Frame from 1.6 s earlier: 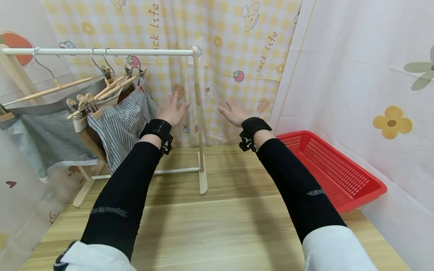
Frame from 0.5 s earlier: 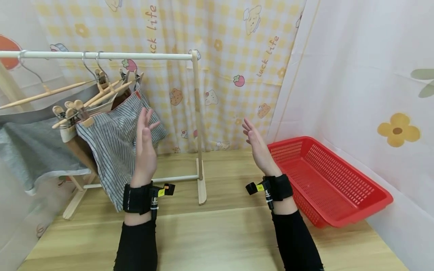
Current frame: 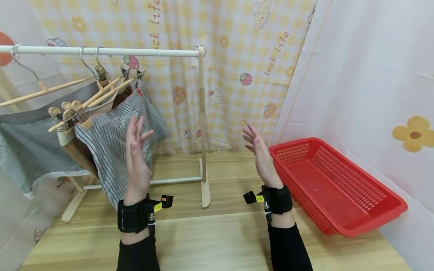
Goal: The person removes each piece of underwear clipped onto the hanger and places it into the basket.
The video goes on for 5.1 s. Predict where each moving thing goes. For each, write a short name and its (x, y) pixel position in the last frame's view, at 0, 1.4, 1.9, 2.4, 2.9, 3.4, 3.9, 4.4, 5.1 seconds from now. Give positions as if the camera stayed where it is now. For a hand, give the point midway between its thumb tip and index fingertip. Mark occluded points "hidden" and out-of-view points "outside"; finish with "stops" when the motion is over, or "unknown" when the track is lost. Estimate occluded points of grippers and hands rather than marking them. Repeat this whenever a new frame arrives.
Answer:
striped boxer briefs: (115, 139) (115, 139) (115, 139) (115, 139) (115, 139) (115, 139) (115, 139) (131, 141) (143, 139)
wooden clip hanger: (108, 94) (108, 94) (108, 94) (108, 94) (108, 94) (108, 94) (108, 94) (114, 95) (119, 95)
left hand: (128, 127) (120, 130) (121, 131) (104, 134) (72, 149) (60, 144) (62, 132) (96, 124) (92, 131)
right hand: (248, 129) (196, 125) stops

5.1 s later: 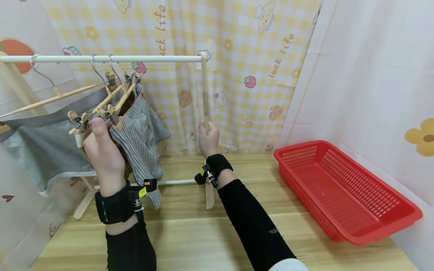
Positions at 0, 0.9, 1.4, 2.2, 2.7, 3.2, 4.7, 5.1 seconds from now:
striped boxer briefs: (139, 139) (139, 137) (138, 138) (136, 138) (137, 138) (140, 136) (141, 128) (142, 133)
wooden clip hanger: (124, 99) (126, 97) (125, 97) (125, 97) (125, 96) (130, 95) (130, 89) (131, 96)
left hand: (99, 133) (108, 128) (103, 131) (109, 123) (111, 116) (112, 116) (107, 118) (107, 125)

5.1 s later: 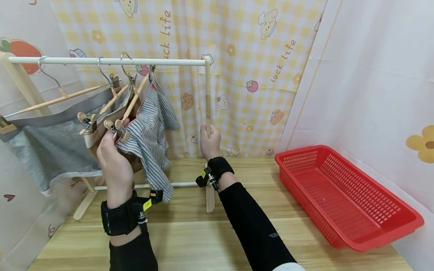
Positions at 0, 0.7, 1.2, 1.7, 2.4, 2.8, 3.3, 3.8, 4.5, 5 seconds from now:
striped boxer briefs: (148, 134) (144, 149) (149, 172) (146, 181) (153, 184) (164, 187) (190, 192) (203, 194) (214, 194) (213, 199)
wooden clip hanger: (136, 98) (134, 111) (142, 127) (143, 143) (149, 145) (166, 146) (192, 151) (197, 154) (208, 155) (205, 159)
left hand: (111, 126) (95, 145) (80, 164) (68, 168) (68, 173) (87, 168) (120, 155) (129, 151) (158, 155) (150, 158)
right hand: (202, 130) (201, 130) (202, 130) (202, 130) (217, 135) (239, 141) (246, 139) (254, 146) (270, 146) (268, 155)

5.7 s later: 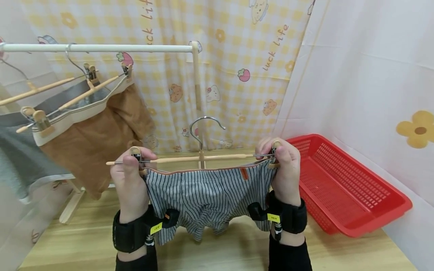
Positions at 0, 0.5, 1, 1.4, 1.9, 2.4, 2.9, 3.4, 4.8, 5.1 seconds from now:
striped boxer briefs: (209, 197) (211, 198) (210, 198) (210, 197) (205, 198) (200, 196) (212, 199) (214, 195) (211, 198) (212, 198)
right hand: (267, 152) (270, 152) (266, 148) (266, 148) (261, 148) (257, 149) (264, 147) (264, 145) (264, 148) (265, 150)

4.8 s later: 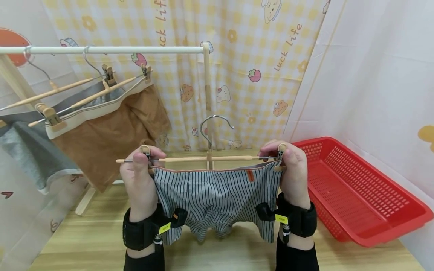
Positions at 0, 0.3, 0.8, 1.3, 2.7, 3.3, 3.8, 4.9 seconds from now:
striped boxer briefs: (216, 198) (216, 198) (217, 197) (217, 197) (217, 197) (216, 197) (216, 198) (186, 213)

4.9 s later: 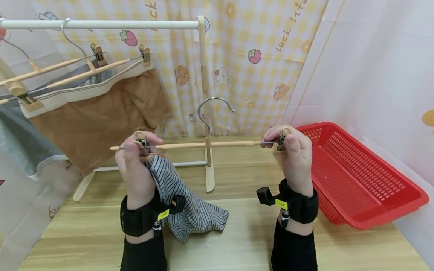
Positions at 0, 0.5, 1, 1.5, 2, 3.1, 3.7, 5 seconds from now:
striped boxer briefs: (184, 205) (184, 206) (184, 207) (187, 208) (186, 210) (184, 211) stops
wooden clip hanger: (208, 144) (211, 144) (216, 145) (222, 144) (222, 146) (219, 147) (217, 148) (217, 150)
left hand: (141, 148) (146, 143) (142, 141) (152, 137) (157, 139) (159, 146) (155, 148) (153, 150)
right hand: (275, 138) (276, 136) (281, 134) (286, 136) (287, 137) (283, 137) (281, 140) (282, 143)

